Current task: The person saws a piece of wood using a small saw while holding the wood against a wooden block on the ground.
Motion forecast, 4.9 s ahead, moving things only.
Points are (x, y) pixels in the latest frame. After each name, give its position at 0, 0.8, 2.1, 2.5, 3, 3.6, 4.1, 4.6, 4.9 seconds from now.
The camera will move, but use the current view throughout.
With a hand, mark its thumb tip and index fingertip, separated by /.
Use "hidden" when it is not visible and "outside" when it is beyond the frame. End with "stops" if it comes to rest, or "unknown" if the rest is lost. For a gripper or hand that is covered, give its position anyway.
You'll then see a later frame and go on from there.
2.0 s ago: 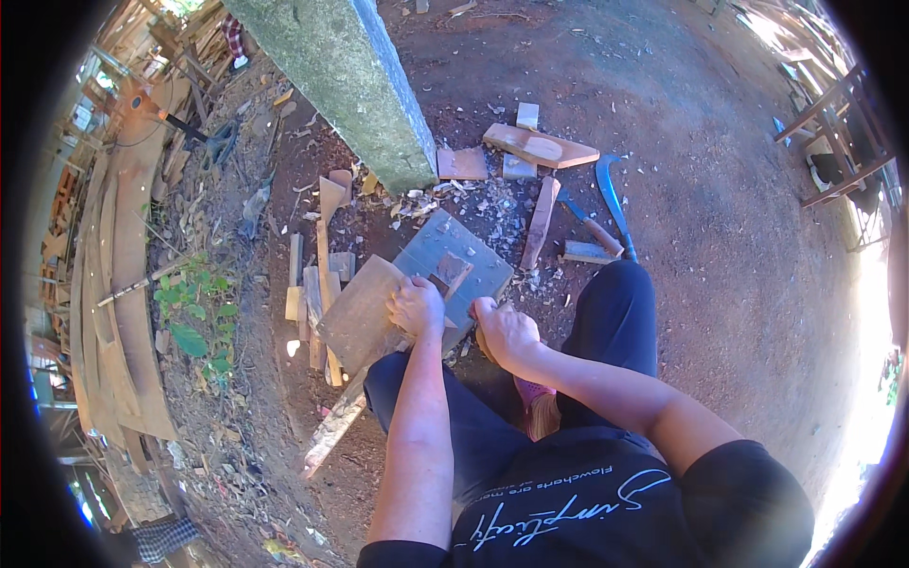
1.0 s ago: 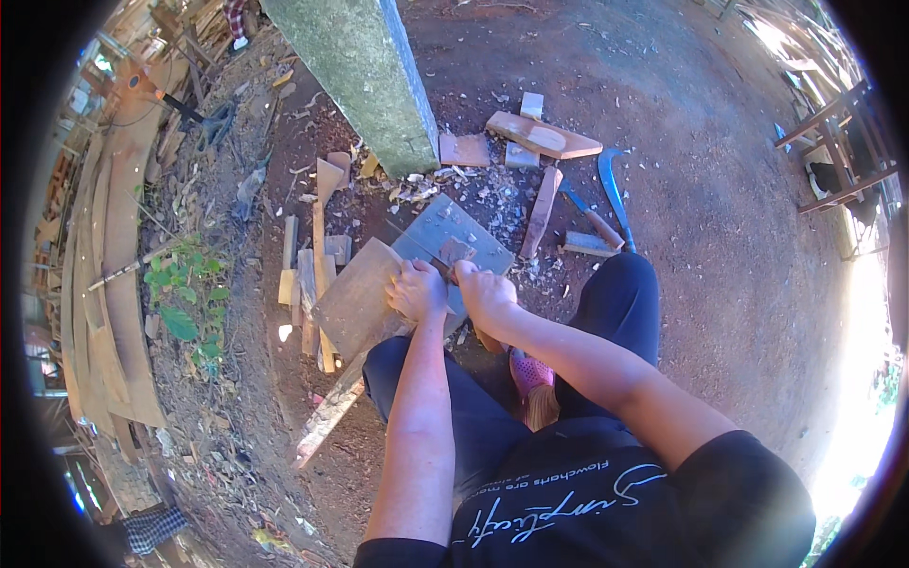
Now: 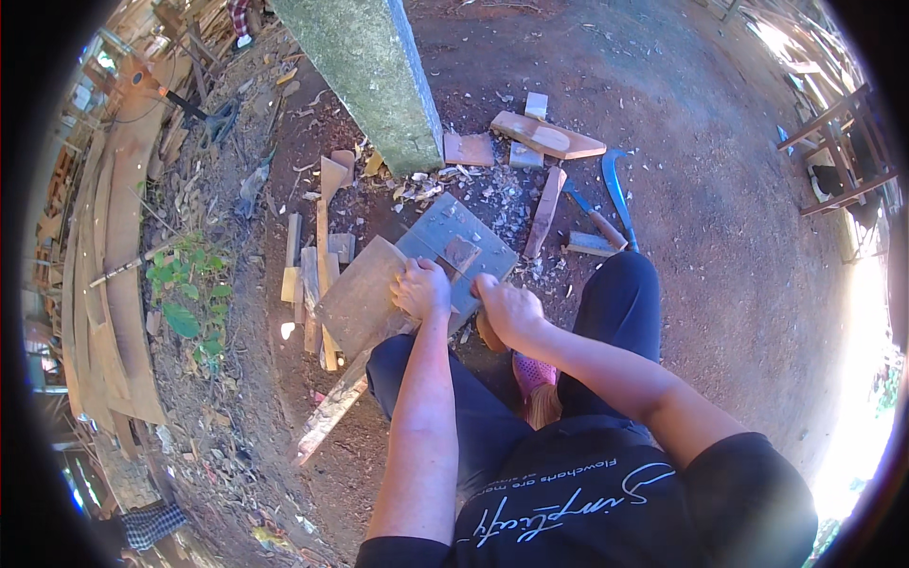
small hand saw: (452, 267) (446, 262) (458, 273) (458, 271) (476, 285) (454, 270) (441, 255) (447, 260) (451, 265)
right hand: (488, 299)/(492, 288) (477, 291)/(486, 283) (498, 304)/(501, 294) (497, 304)/(498, 294) (513, 314)/(515, 305) (488, 301)/(490, 288) (484, 293)/(483, 277) (487, 293)/(487, 280) (494, 298)/(491, 284)

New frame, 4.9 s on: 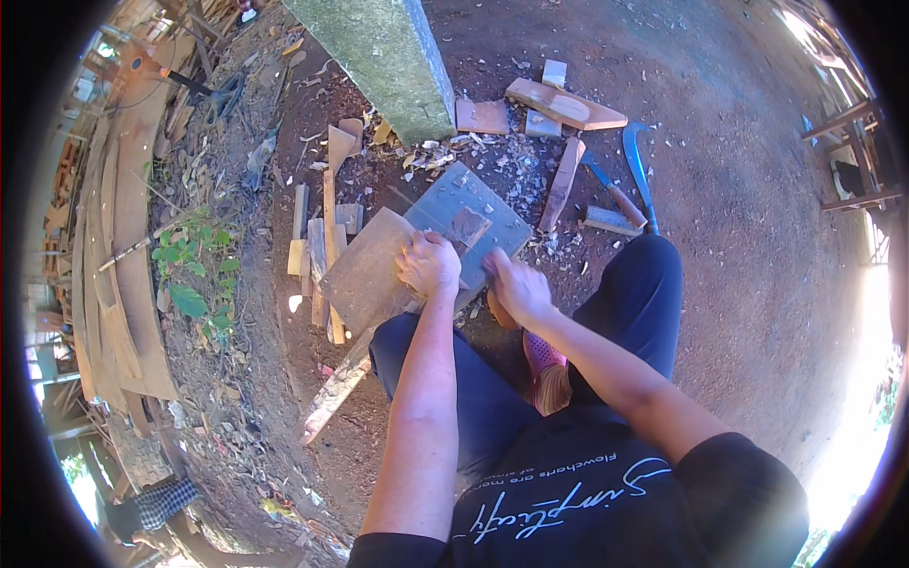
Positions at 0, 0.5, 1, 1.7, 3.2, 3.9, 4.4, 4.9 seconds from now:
small hand saw: (459, 241) (470, 246) (461, 239) (459, 247) (490, 266) (462, 246) (486, 267) (489, 265)
right hand: (503, 277)/(501, 263) (503, 293)/(506, 273) (500, 277)/(504, 265) (492, 278)/(504, 261) (519, 296)/(530, 279) (499, 281)/(511, 264) (516, 297)/(526, 281) (520, 298)/(528, 281)

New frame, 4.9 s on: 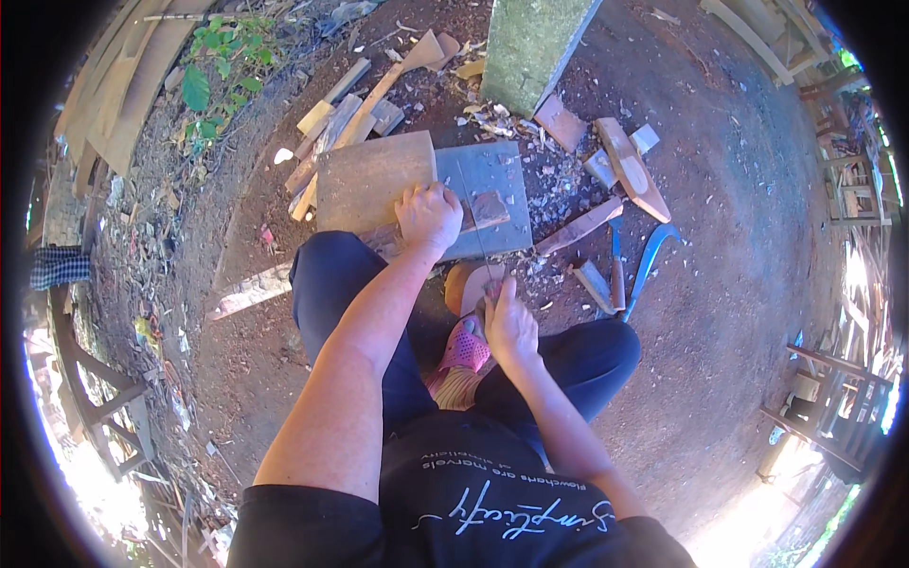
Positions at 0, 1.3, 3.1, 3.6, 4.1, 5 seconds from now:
small hand saw: (481, 248) (480, 235) (471, 210) (474, 230) (476, 234) (475, 215)
right hand: (487, 294)/(504, 286) (484, 282)/(502, 275) (482, 258)/(499, 253) (480, 281)/(500, 274) (482, 286)/(502, 278) (482, 261)/(500, 259)

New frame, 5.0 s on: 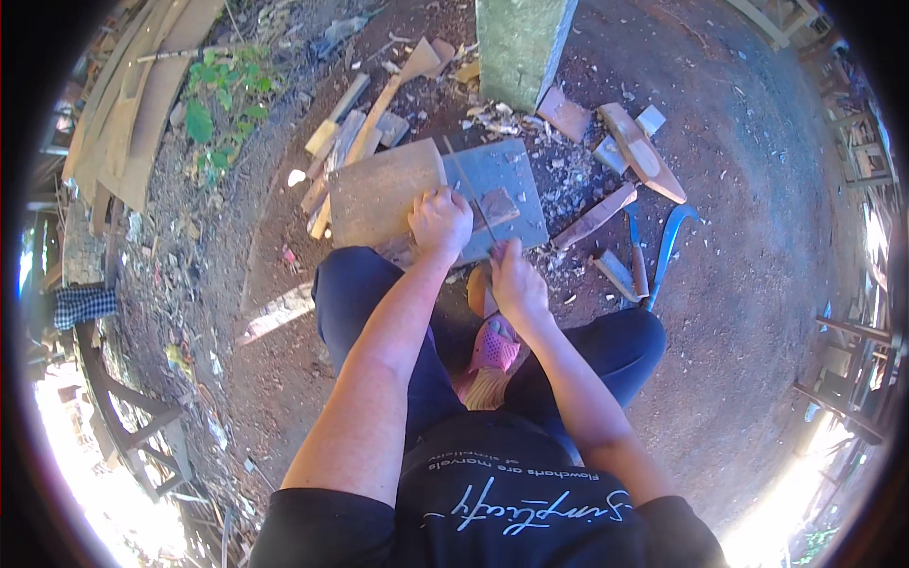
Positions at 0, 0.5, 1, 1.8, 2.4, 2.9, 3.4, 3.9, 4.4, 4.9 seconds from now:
small hand saw: (483, 217) (478, 206) (473, 201) (478, 201) (483, 202) (490, 200) (490, 202) (481, 200) (472, 211) (473, 201)
right hand: (495, 261)/(513, 257) (492, 246)/(508, 239) (487, 244)/(511, 220) (498, 238)/(513, 217) (486, 236)/(496, 218) (489, 236)/(498, 223) (492, 243)/(512, 217) (497, 241)/(507, 227) (481, 237)/(492, 223) (479, 240)/(503, 220)

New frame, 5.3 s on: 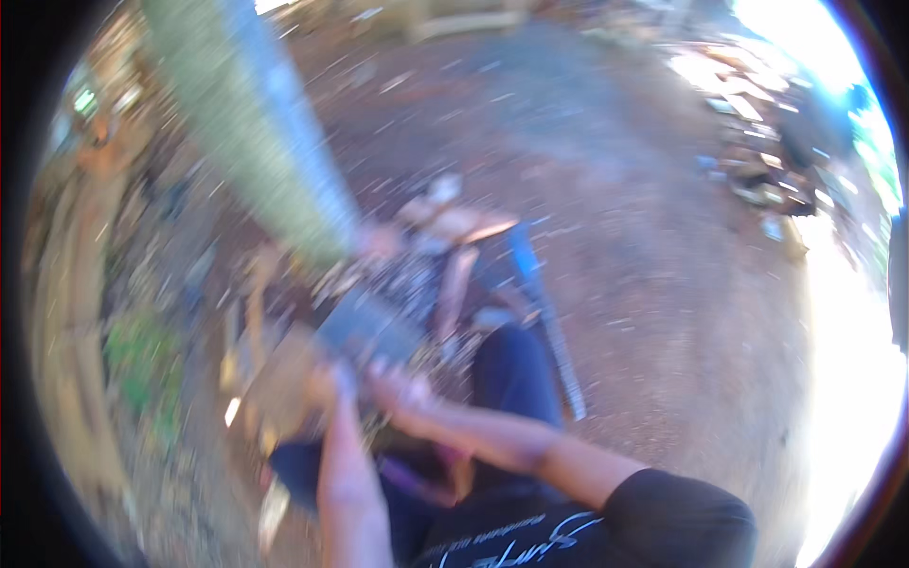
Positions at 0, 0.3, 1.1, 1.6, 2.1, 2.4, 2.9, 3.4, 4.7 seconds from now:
small hand saw: (340, 354) (342, 353) (336, 358) (340, 357) (351, 368) (339, 351) (341, 361) (349, 359) (350, 356)
left hand: (344, 348)/(340, 353) (331, 357)/(321, 364) (323, 363)/(322, 375) (329, 362)/(330, 373) (328, 364)/(330, 373) (332, 359)/(334, 369) stops
right hand: (393, 384)/(392, 367) (361, 367)/(368, 360) (366, 381)/(370, 369) (366, 379)/(371, 366) (373, 393)/(381, 379) (360, 368)/(371, 356) (372, 385)/(385, 371) (381, 385)/(392, 371) (369, 372)/(377, 359)

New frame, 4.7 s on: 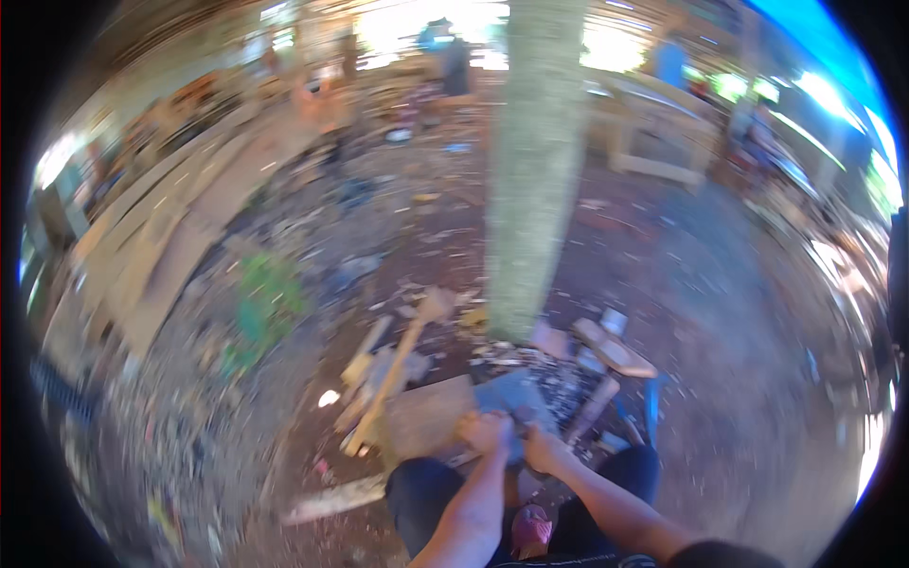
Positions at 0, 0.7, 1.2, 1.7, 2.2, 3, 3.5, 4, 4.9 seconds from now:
small hand saw: (514, 419) (512, 425) (513, 420) (513, 415) (484, 418) (504, 407) stops
left hand: (492, 411)/(481, 422) (485, 413)/(474, 422) (484, 409)/(475, 416) (486, 406)/(478, 411) (160, 162)/(161, 154) (179, 153)/(180, 155) (152, 205)/(152, 207) (207, 366)/(209, 368) (392, 511)/(414, 509)
right hand: (526, 439)/(533, 432) (519, 446)/(529, 443) (523, 440)/(527, 434) (520, 432)/(525, 426) (496, 438)/(497, 431) (516, 432)/(514, 428) (520, 432)/(518, 427) (517, 433)/(521, 428) (521, 435)/(530, 422)

